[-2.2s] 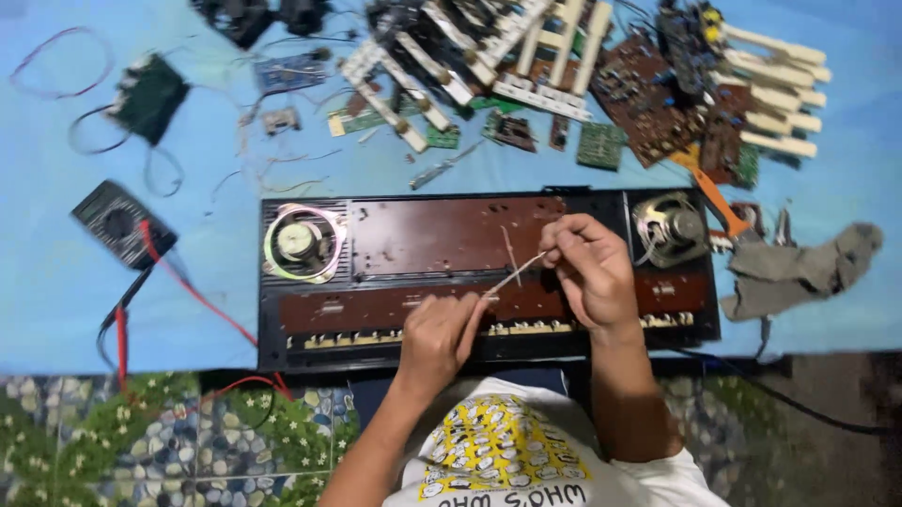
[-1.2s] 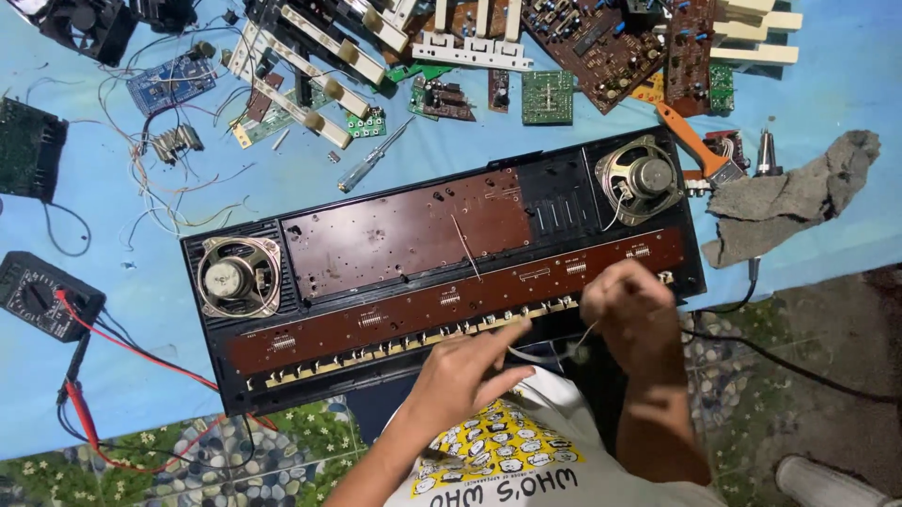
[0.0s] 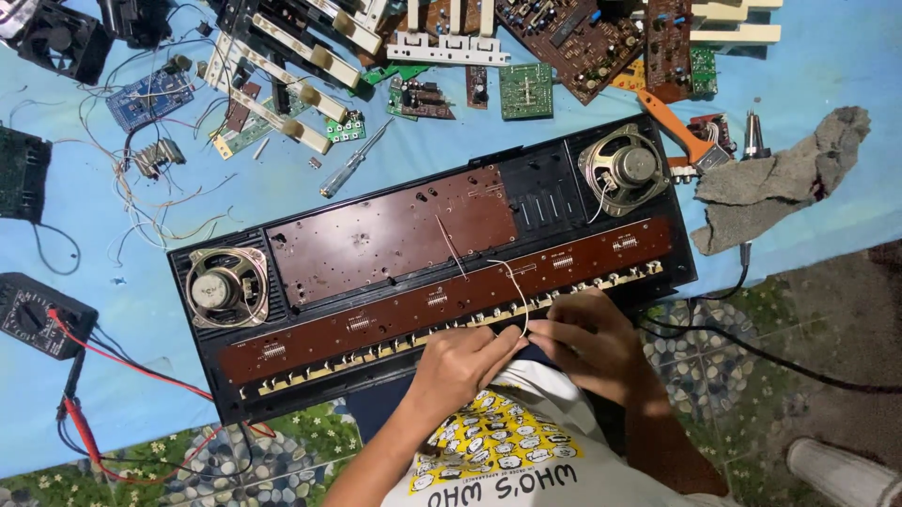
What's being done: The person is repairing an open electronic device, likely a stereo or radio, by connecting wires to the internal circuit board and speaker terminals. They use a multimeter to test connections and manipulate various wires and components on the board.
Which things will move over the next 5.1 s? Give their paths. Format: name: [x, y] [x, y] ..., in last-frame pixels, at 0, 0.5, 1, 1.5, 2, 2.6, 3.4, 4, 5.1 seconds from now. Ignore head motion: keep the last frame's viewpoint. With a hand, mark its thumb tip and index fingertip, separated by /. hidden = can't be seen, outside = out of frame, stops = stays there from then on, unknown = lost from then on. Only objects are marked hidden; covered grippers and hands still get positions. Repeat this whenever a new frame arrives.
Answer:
white wire: [523, 299] [566, 289] [635, 228] [630, 211] [623, 209] [621, 207] [598, 214] [596, 254] [586, 246]
left hand: [513, 339]/[513, 331] [493, 331]/[495, 317] [512, 314]/[517, 295] [533, 303]/[537, 262] [560, 303]/[556, 246] [562, 306]/[564, 251] [565, 304]/[563, 247] [563, 305]/[561, 249] [572, 304]/[564, 252]
right hand: [536, 341]/[531, 326] [590, 294]/[590, 294] [644, 235]/[650, 234] [637, 218]/[645, 215] [631, 209]/[637, 207] [628, 206]/[634, 203] [594, 227]/[610, 202] [607, 245]/[610, 228] [587, 249]/[587, 239]

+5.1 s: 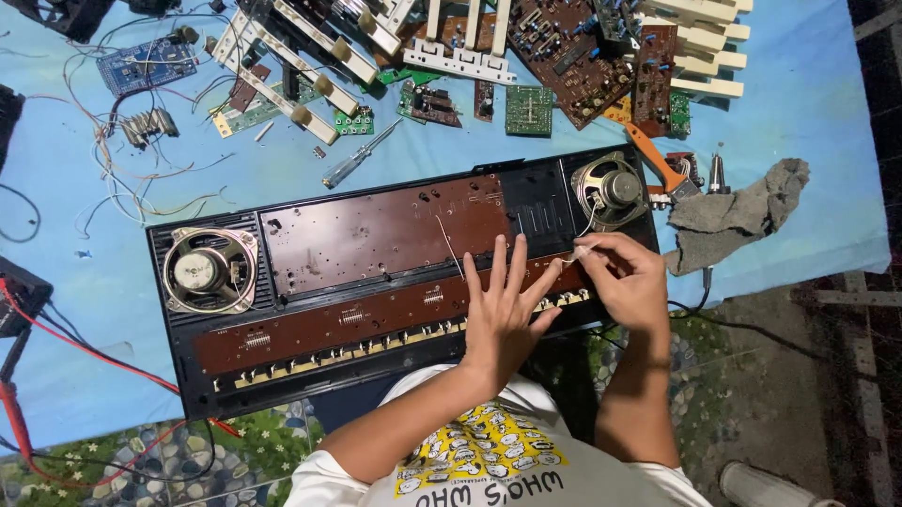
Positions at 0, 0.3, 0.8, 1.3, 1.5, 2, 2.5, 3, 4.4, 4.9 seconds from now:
white wire: [578, 253] [594, 264] [590, 270] [575, 259] [567, 254] [560, 255] [555, 229] [537, 218] [540, 196] [537, 197]
right hand: [580, 256]/[580, 247] [575, 267]/[575, 257] [569, 273]/[566, 265] [570, 264]/[570, 256] [578, 256]/[576, 246] [565, 256]/[567, 251] [568, 259]/[572, 249] [546, 228]/[546, 221] [522, 182]/[521, 181] [518, 183]/[516, 184]

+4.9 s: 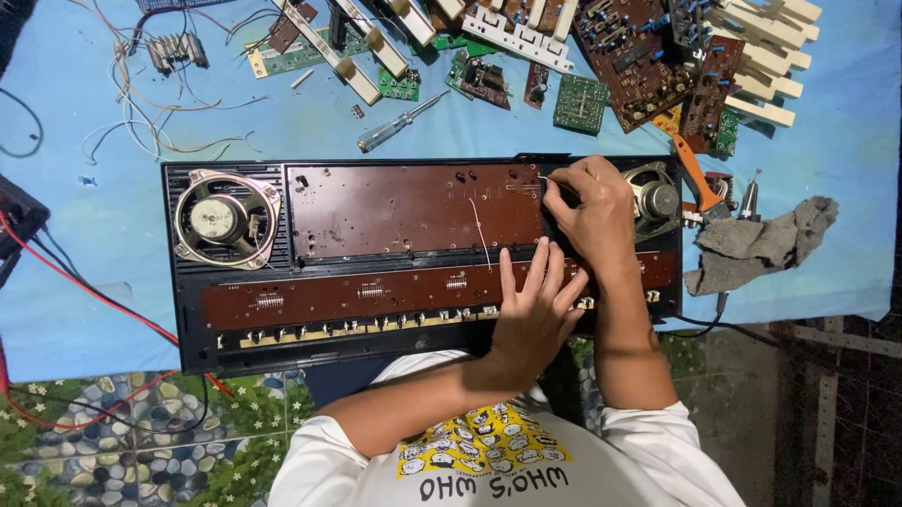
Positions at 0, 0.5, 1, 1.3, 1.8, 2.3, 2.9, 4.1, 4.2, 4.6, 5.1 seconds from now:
white wire: [572, 200] [572, 201] [567, 198] [567, 197] [569, 197] [570, 198] [581, 198] [605, 208] [601, 204] [592, 201] [587, 198]
left hand: [579, 310]/[580, 264] [578, 311]/[581, 263] [576, 311]/[580, 264] [578, 310]/[582, 264] [580, 308]/[581, 262] [579, 307]/[582, 261] [524, 220]/[521, 179] [436, 199]/[450, 186] [446, 204]/[460, 194] [580, 321]/[597, 264] [577, 310]/[588, 260]
right hand: [554, 182]/[553, 183] [551, 177]/[551, 178] [550, 183]/[551, 183] [544, 178]/[543, 177] [549, 179]/[548, 178] [551, 183]/[550, 182] [550, 195]/[549, 191] [570, 197]/[572, 194] [562, 195]/[566, 190] stops

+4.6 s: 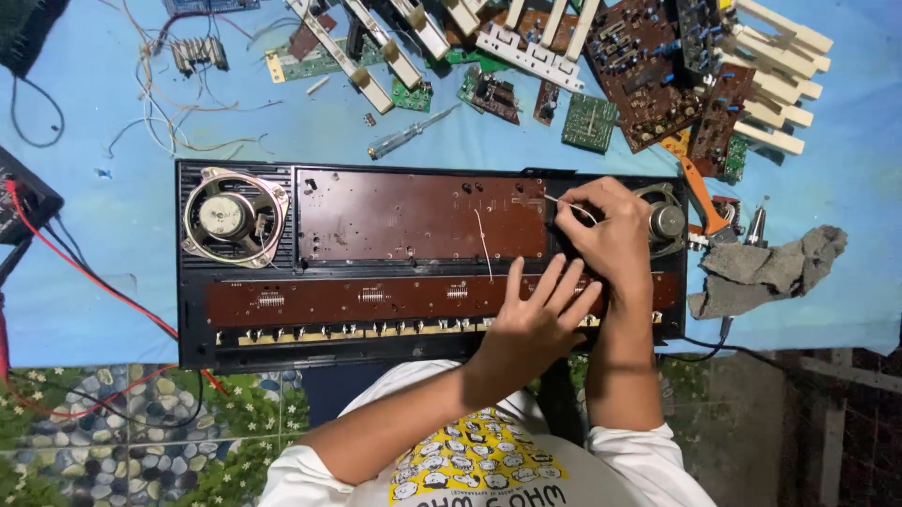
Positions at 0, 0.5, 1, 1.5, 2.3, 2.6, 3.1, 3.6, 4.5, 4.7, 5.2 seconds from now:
white wire: [593, 218] [589, 215] [583, 214] [576, 209] stops
left hand: [578, 336]/[597, 280] [574, 325]/[588, 276] [575, 323]/[583, 273] [573, 322]/[580, 275] stops
right hand: [564, 202]/[566, 203] [565, 204]/[565, 205] [558, 196]/[555, 197] [550, 189]/[548, 188] [549, 190]/[547, 189] [548, 190]/[547, 187] [551, 195]/[549, 194] [551, 192]/[550, 194] [546, 188]/[544, 187] stops

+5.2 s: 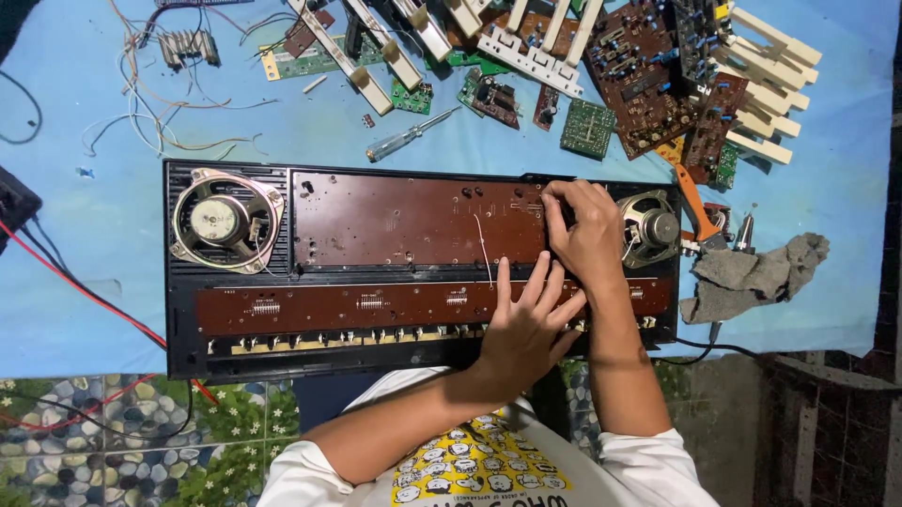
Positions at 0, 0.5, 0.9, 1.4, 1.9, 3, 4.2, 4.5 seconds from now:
white wire: [574, 220] [585, 222] [575, 224] [580, 251] stops
thin white wire: hidden hidden hidden hidden [227, 103] [345, 146] [527, 165] [532, 207]
left hand: [577, 331]/[581, 286] [582, 334]/[586, 291] [560, 381]/[567, 346] [338, 369]/[342, 360] [284, 389]/[292, 377] [331, 317]/[293, 283] [241, 103]/[212, 79] [317, 150]/[283, 104]
right hand: [548, 196]/[546, 193] [553, 200]/[553, 198] [556, 203]/[572, 179] [289, 208]/[274, 183] [244, 91]/[252, 87] [369, 134]/[364, 130] [549, 164]/[540, 158] [548, 203]/[540, 200]

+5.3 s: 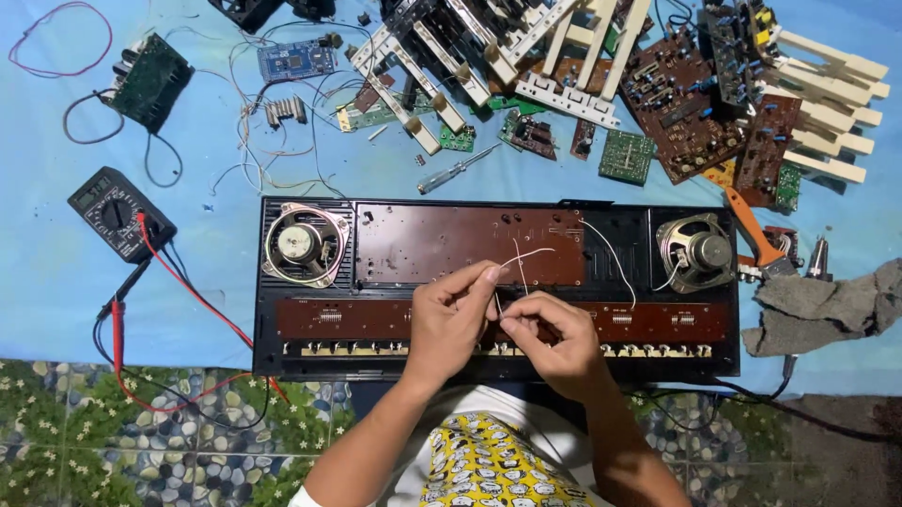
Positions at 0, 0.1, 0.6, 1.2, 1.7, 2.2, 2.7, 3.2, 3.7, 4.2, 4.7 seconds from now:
thin white wire: [498, 269] [495, 270] [530, 307] [543, 330] [552, 365] [550, 390] [551, 380] [539, 396] [606, 317] [603, 321] [587, 348]
left hand: [492, 275]/[501, 270] [487, 276]/[498, 271] [519, 313]/[530, 307] [530, 337]/[540, 332] [524, 373]/[536, 375] [510, 393]/[522, 386] [503, 392]/[513, 383] [516, 399]/[530, 388] [509, 352]/[518, 330] [529, 340]/[536, 322] [558, 344]/[570, 332]
right hand: [502, 325]/[503, 323] [510, 329]/[511, 329] [547, 299]/[538, 295] [556, 331]/[553, 322] [580, 362]/[583, 361] [583, 408]/[586, 392] [586, 377]/[601, 350] [542, 406]/[547, 395] [601, 322]/[604, 314] [602, 317]/[602, 319] [583, 347]/[584, 351]

